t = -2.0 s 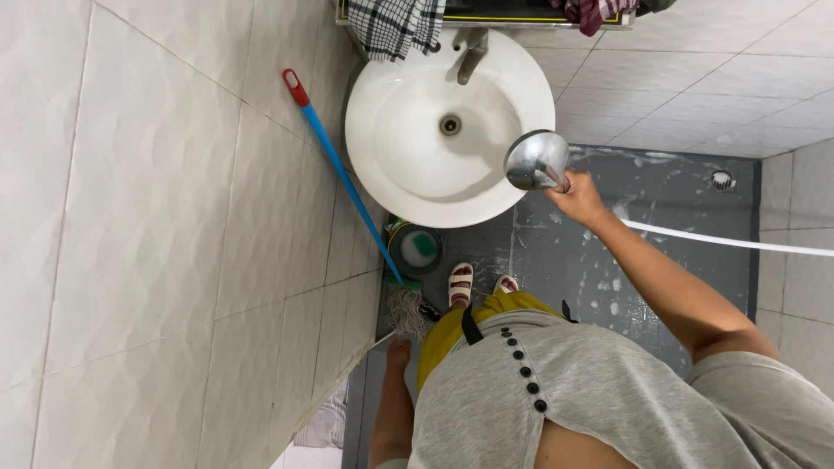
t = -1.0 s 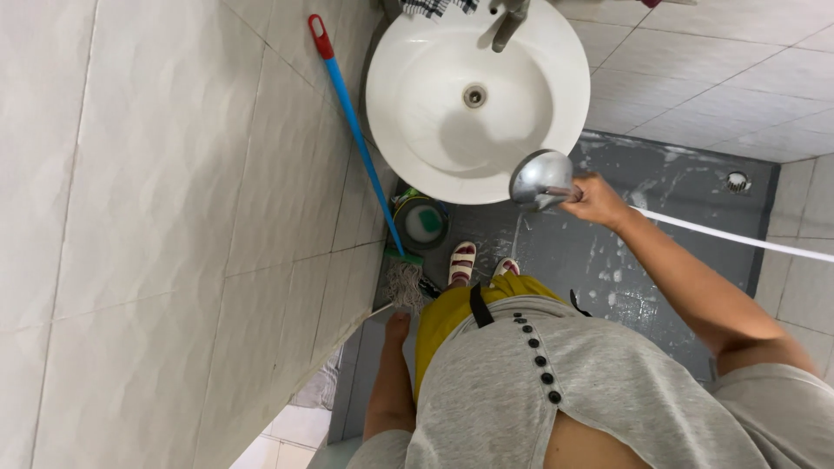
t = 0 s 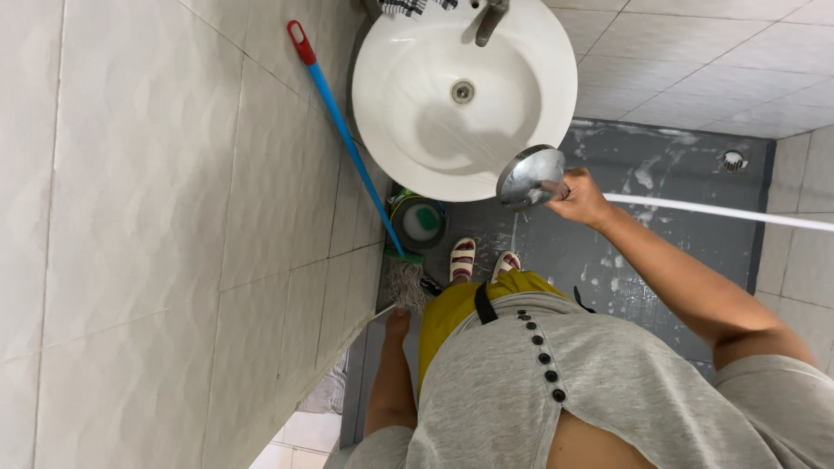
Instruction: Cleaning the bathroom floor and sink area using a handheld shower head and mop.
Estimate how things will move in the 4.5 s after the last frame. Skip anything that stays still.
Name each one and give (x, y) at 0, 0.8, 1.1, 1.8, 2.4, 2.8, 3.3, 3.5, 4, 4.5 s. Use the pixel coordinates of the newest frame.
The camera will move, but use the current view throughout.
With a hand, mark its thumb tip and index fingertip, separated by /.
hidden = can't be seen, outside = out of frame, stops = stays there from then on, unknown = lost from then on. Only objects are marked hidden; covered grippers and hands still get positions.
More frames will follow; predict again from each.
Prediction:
chrome handheld shower head with white hose: (534, 180) (556, 175) (541, 208) (571, 208) (584, 184) (568, 189) (548, 192) (552, 189) (538, 191) (560, 212)
left hand: (412, 304)/(406, 305) (414, 306)/(409, 308) (412, 301)/(410, 314) (411, 295)/(408, 306) (413, 296)/(410, 303) (411, 292)/(409, 301) (414, 292)/(409, 292) (414, 292)/(412, 300) (413, 284)/(408, 283) (414, 285)/(410, 284)
right hand: (548, 196)/(561, 200) (553, 197)/(567, 207) (546, 226)/(559, 227) (583, 229)/(590, 231) (585, 207)/(598, 215) (575, 203)/(587, 208) (558, 212)/(568, 216) (560, 216)/(570, 219) (552, 213)/(565, 216) (565, 236)/(574, 238)

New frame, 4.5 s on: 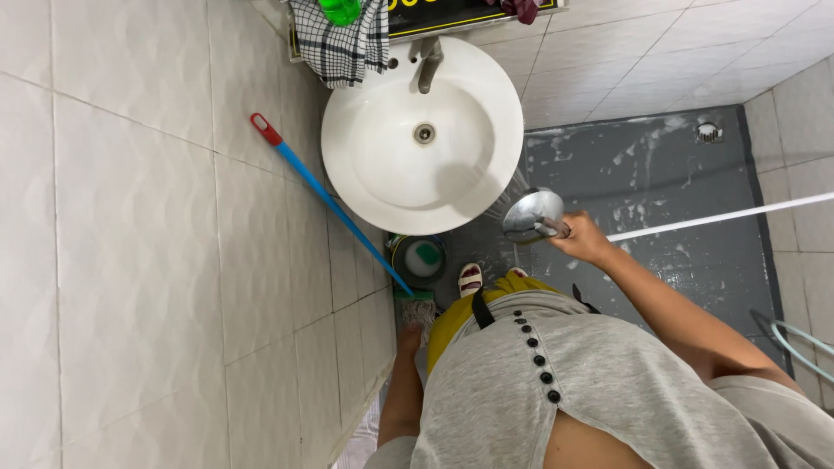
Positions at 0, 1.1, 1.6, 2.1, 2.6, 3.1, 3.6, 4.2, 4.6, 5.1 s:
chrome handheld shower head with white hose: (536, 218) (498, 244) (523, 223) (501, 231) (538, 213) (753, 288) (719, 293) (588, 243) (556, 230) (541, 230)
left hand: (423, 319)/(419, 319) (424, 322)/(423, 327) (426, 324)/(423, 329) (424, 314)/(422, 317) (419, 311)/(416, 314) (425, 277)/(421, 284) (480, 263)/(476, 263) (581, 219)/(581, 236) (544, 206)/(552, 227) (521, 206)/(533, 231)
right hand: (546, 239)/(555, 239) (526, 253)/(532, 252) (541, 233)/(547, 233) (527, 239)/(530, 238) (551, 236)/(561, 237) (710, 295)/(698, 303) (684, 300)/(680, 300) (594, 262)/(602, 252) (572, 248)/(576, 239) (572, 256)/(581, 248)

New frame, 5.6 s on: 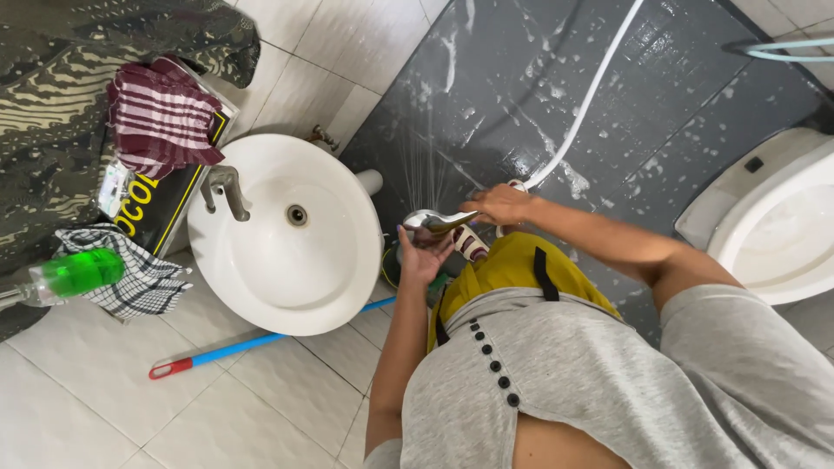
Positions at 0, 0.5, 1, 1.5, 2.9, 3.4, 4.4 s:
chrome handheld shower head with white hose: (431, 224) (420, 224) (447, 194) (510, 167) (761, 281) (721, 175) (601, 315)
left hand: (396, 229)/(432, 227) (404, 305)/(410, 305) (420, 318)/(418, 318) (417, 300)/(416, 302) (470, 113)/(471, 115) (628, 127)/(635, 114) (553, 163)/(558, 154)
right hand: (472, 224)/(460, 207) (457, 216)/(445, 203) (486, 190)/(490, 185) (536, 189)/(538, 181) (722, 246)/(701, 249) (678, 139)/(652, 141) (614, 286)/(598, 287)

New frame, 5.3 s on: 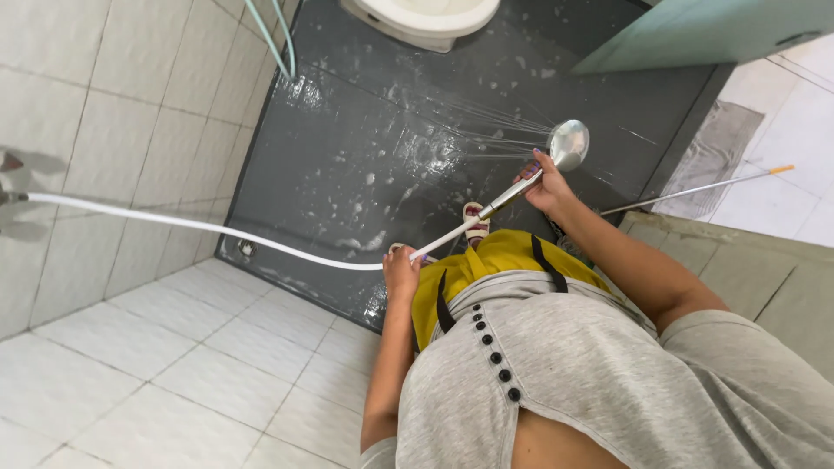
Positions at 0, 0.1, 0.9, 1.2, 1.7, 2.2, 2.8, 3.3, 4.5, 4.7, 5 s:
chrome handheld shower head with white hose: (560, 151) (542, 145) (577, 123) (584, 109) (551, 130) (485, 125) (485, 61) outside outside (279, 0) outside
left hand: (422, 256)/(415, 252) (415, 261)/(407, 256) (419, 223)/(408, 228) (426, 221)/(415, 227) (430, 259)/(421, 261) (412, 275)/(403, 278) (384, 233)/(380, 235) (379, 196)/(374, 201) (348, 41)/(346, 46) (317, 35)/(320, 46) (274, 20)/(277, 33)
right hand: (535, 148)/(540, 163) (516, 146)/(523, 160) (547, 117)/(554, 134) (553, 107)/(559, 124) (524, 139)/(531, 150) (466, 137)/(479, 147) (457, 76)/(470, 94) (439, 24)/(449, 38) outside outside outside

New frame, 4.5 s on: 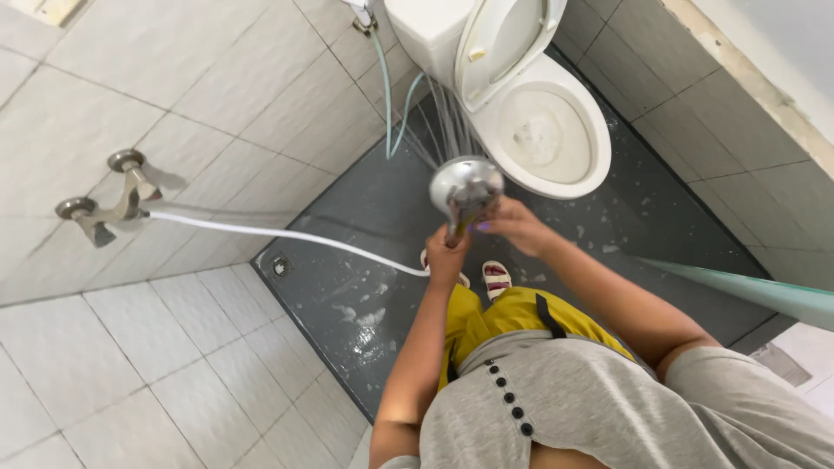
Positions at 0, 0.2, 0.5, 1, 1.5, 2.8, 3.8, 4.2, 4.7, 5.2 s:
chrome handheld shower head with white hose: (465, 193) (427, 170) (402, 146) (409, 80) outside (481, 362) (528, 395) (582, 423) (526, 416) (520, 347)
left hand: (468, 231)/(464, 232) (444, 208)/(441, 215) (416, 181)/(412, 189) (413, 152)/(402, 135) (392, 317)/(396, 318) (623, 403)/(629, 398) (630, 377)/(635, 376) (674, 407)/(674, 395) (605, 369)/(606, 358) (562, 359)/(562, 352)
right hand: (485, 215)/(473, 204) (474, 141)/(458, 137) (442, 115)/(433, 111) (385, 119)/(384, 135) (486, 6)/(487, 36) (486, 340)/(473, 338) (526, 371)/(515, 378) (575, 399)/(567, 405) (528, 398)/(519, 402) (513, 333)/(511, 338)

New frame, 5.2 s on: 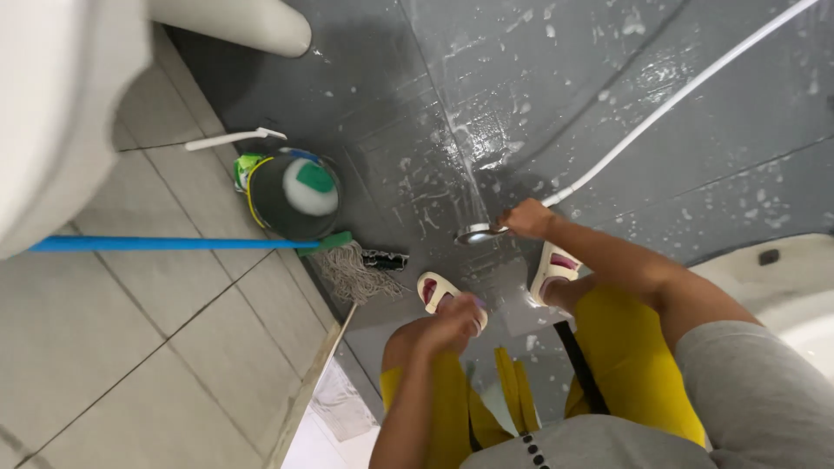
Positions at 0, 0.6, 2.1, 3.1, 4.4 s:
chrome handheld shower head with white hose: (480, 233) (480, 242) (496, 230) (473, 194) (469, 242)
left hand: (475, 309)/(480, 307) (391, 273)/(387, 264) (398, 323)/(396, 310) stops
right hand: (508, 230)/(498, 222) (505, 231)/(498, 224) (523, 226)/(521, 217) (503, 196)/(495, 190) (493, 229)/(487, 221)

